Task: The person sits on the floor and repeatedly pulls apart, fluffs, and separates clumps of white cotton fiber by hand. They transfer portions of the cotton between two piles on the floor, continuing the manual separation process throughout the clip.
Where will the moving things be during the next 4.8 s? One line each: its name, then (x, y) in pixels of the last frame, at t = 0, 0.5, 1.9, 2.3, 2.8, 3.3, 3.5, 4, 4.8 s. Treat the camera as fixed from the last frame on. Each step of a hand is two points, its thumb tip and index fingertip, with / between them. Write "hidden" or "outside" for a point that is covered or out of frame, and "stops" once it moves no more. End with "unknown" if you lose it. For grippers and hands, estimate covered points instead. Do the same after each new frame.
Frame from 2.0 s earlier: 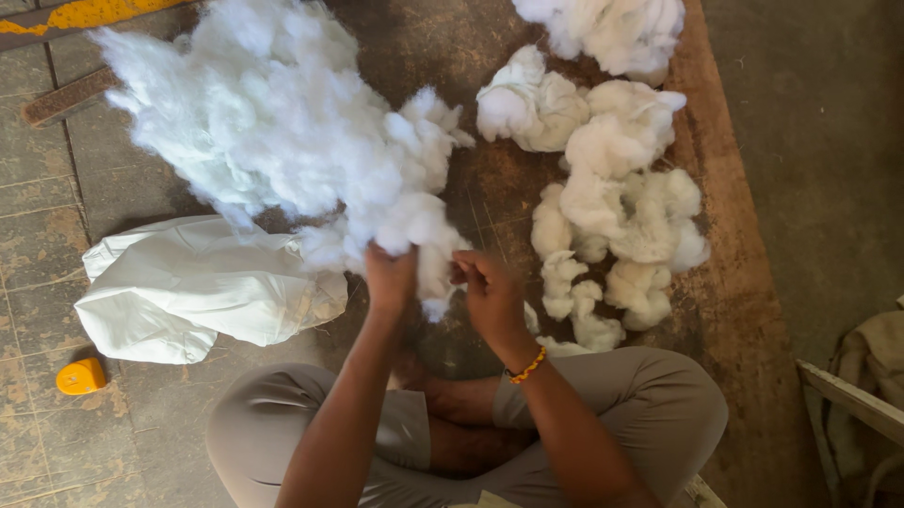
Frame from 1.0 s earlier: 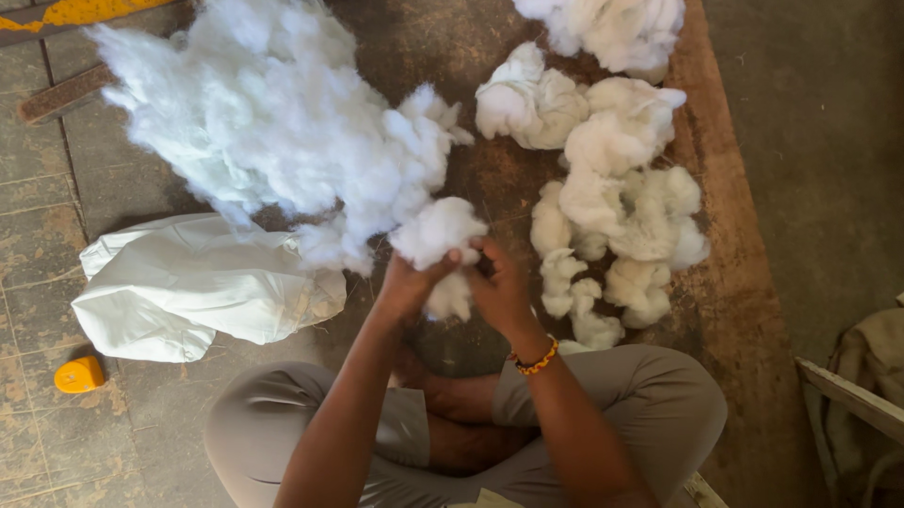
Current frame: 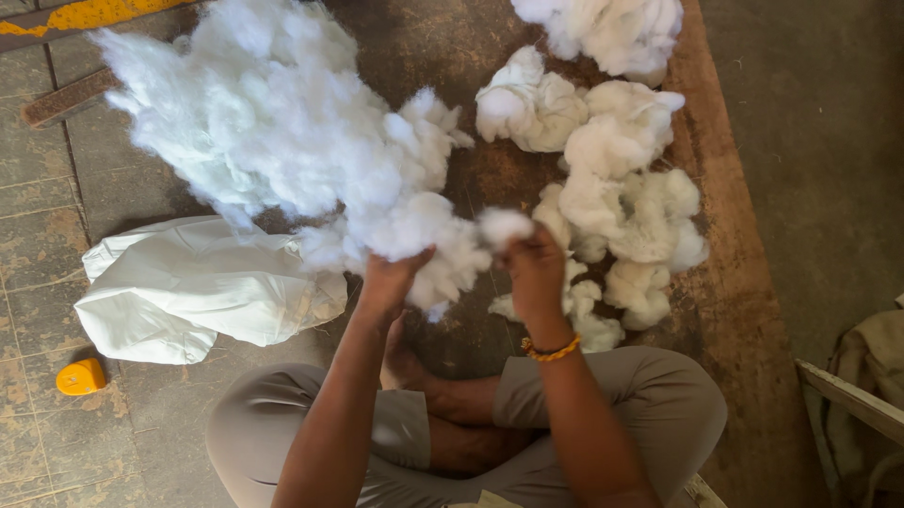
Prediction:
small white cotton clump: (435, 250) (424, 247) (442, 267) (442, 267) (442, 267) (442, 267) (421, 268) hidden hidden
large white cotton clump: (528, 103) (528, 103) (503, 102) (448, 240) (416, 261) (270, 241) (245, 239) (347, 246) (509, 246)
left hand: (435, 247)/(421, 221) (437, 249)/(421, 223) (417, 232)/(403, 205) (425, 228)/(419, 220) (380, 240)/(388, 232) (205, 228)/(215, 211) (176, 238)/(187, 219) (302, 227)/(314, 213) (486, 266)/(490, 271)
right hand: (510, 237)/(511, 224) (504, 245)/(513, 225) (521, 114)/(523, 76) (470, 279)/(463, 230) (531, 199)/(514, 165) (477, 241)/(472, 217) (425, 274)/(417, 264) (475, 239)/(477, 241) (542, 184)/(543, 186)

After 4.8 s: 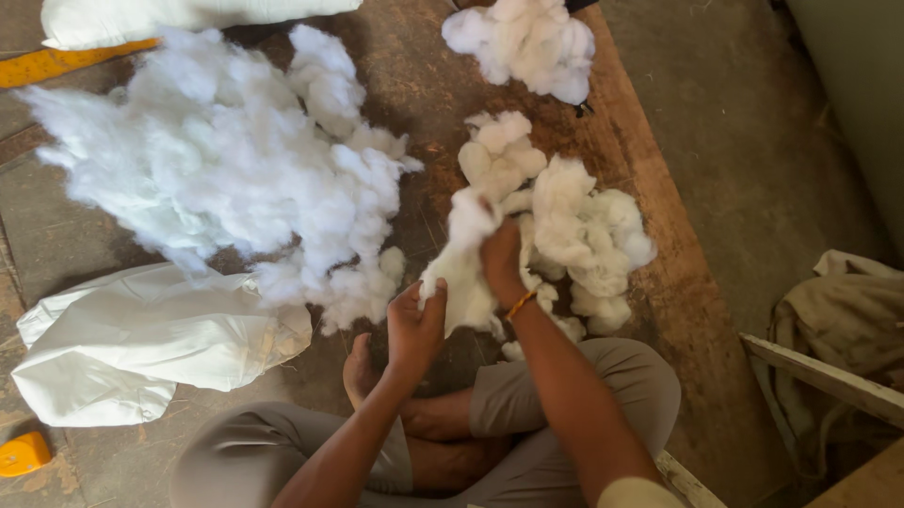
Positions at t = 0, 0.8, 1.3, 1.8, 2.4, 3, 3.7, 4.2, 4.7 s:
large white cotton clump: (463, 265) (403, 249) (417, 283) (410, 248) (414, 260) (425, 251) (418, 266) (390, 250) (365, 268)
left hand: (443, 286)/(448, 290) (419, 270)/(392, 246) (406, 279)/(389, 278) (387, 256)/(378, 275) (410, 261)/(420, 266) (417, 268)/(407, 256) (430, 275)/(424, 265) (419, 266)/(404, 254) (362, 245)/(348, 238)
right hand: (488, 204)/(490, 206) (420, 277)/(426, 277) (537, 193)/(524, 200) (415, 292)/(409, 293) (448, 247)/(459, 242) (488, 218)/(480, 241) (464, 224)/(455, 231) (415, 273)/(415, 271) (402, 288)/(406, 302)

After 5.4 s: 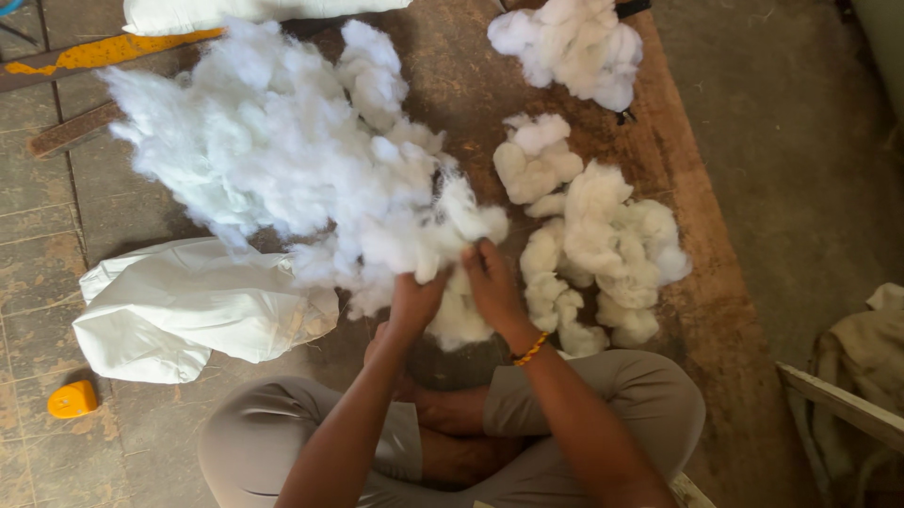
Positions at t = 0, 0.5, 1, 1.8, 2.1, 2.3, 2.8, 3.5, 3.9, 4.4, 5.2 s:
large white cotton clump: (431, 251) (408, 251) (435, 264) (406, 241) (342, 236) (366, 229) (398, 257) (404, 258) (438, 284) (438, 288) (409, 264)
left hand: (447, 267)/(439, 255) (374, 248)/(378, 256) unknown
right hand: (469, 250)/(472, 261) (547, 212)/(537, 222) (468, 254)/(468, 253) (442, 283)/(450, 262) (466, 267)/(471, 265) (500, 244)/(503, 219) (520, 234)/(534, 220) (486, 266)/(492, 256) (462, 277)/(463, 235) (536, 222)/(559, 195) (439, 297)/(453, 255)

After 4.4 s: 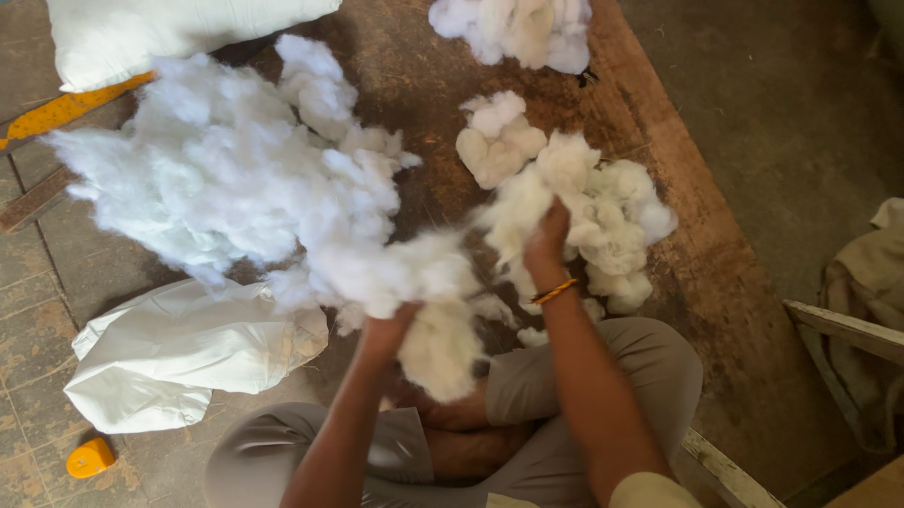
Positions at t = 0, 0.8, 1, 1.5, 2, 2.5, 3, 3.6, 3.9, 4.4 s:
large white cotton clump: (417, 289) (382, 271) (356, 275) (393, 263) (356, 254) (371, 272) (383, 250) (386, 252) (376, 252) (397, 264)
left hand: (416, 283)/(409, 270) (368, 252)/(354, 245) (317, 241)/(302, 235) (386, 271)/(383, 259) (399, 291)/(365, 251) (347, 285)/(347, 280) (377, 281)/(363, 266) (358, 289)/(349, 260) (365, 278)/(358, 266) (354, 293)/(333, 244)
right hand: (502, 207)/(523, 176) (416, 298)/(423, 254) (445, 305)/(445, 258) (433, 263)/(440, 231) (381, 282)/(379, 236) (444, 183)/(445, 162) (434, 207)/(435, 178) (423, 214)/(424, 177) (385, 286)/(365, 256) (432, 232)/(424, 204)

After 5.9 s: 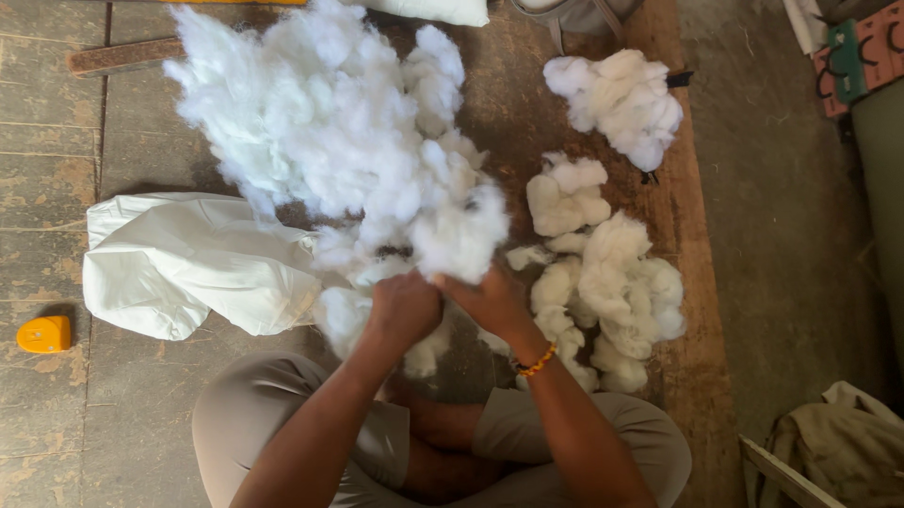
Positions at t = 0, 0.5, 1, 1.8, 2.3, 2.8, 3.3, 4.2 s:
large white cotton clump: (441, 265) (457, 279) (449, 290) (465, 293) (456, 274) (421, 293) (433, 288) (430, 263)
left hand: (432, 295)/(431, 299) (453, 313)/(429, 252) (431, 254)/(419, 254) (452, 282)/(446, 273) (446, 270)/(431, 247) (415, 258)/(387, 216) (435, 251)/(416, 244) (404, 235)/(402, 235)
right hand: (446, 282)/(458, 253) (499, 242)/(506, 218) (475, 276)/(488, 246) (558, 194)/(585, 172) (494, 230)/(495, 213) (480, 59)/(488, 47) (444, 229)/(438, 218) (456, 142)/(464, 135)

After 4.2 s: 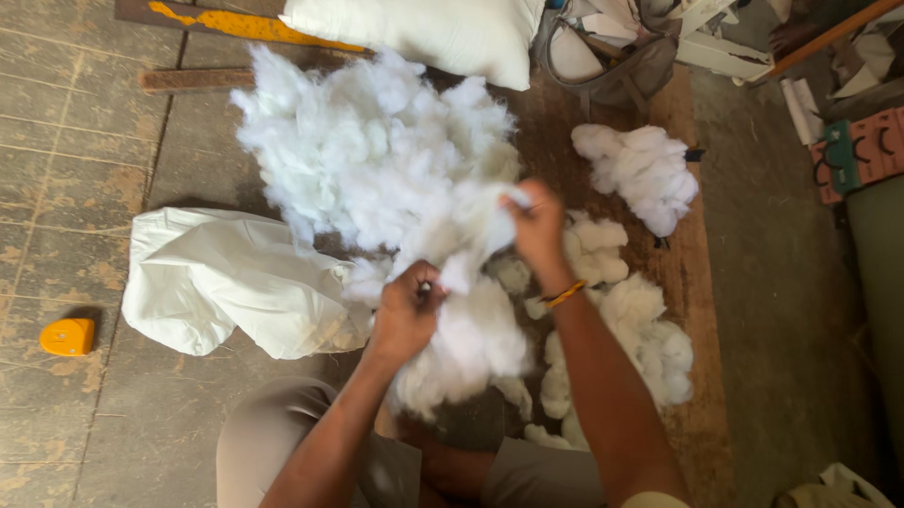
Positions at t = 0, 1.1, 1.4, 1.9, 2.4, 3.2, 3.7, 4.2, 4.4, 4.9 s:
large white cotton clump: (463, 310) (448, 320) (440, 325) (438, 296) (473, 285) (448, 304) (444, 307) (446, 296) (457, 302) (472, 276)
left hand: (444, 282)/(442, 283) (426, 281)/(421, 273) (424, 276)/(417, 269) (390, 257)/(384, 268) (414, 248)/(420, 264) (463, 304)/(444, 258) (452, 292)/(427, 262) (446, 283)/(433, 253) (446, 273)/(432, 268) (395, 247)/(401, 248)
right hand: (496, 199)/(504, 194) (541, 114)/(565, 68) (441, 315)/(449, 261) (526, 245)/(538, 226) (532, 249)/(552, 223) (585, 199)/(612, 171) (511, 152)/(509, 142) (452, 283)/(452, 272) (476, 254)/(472, 260) (572, 199)/(562, 216)

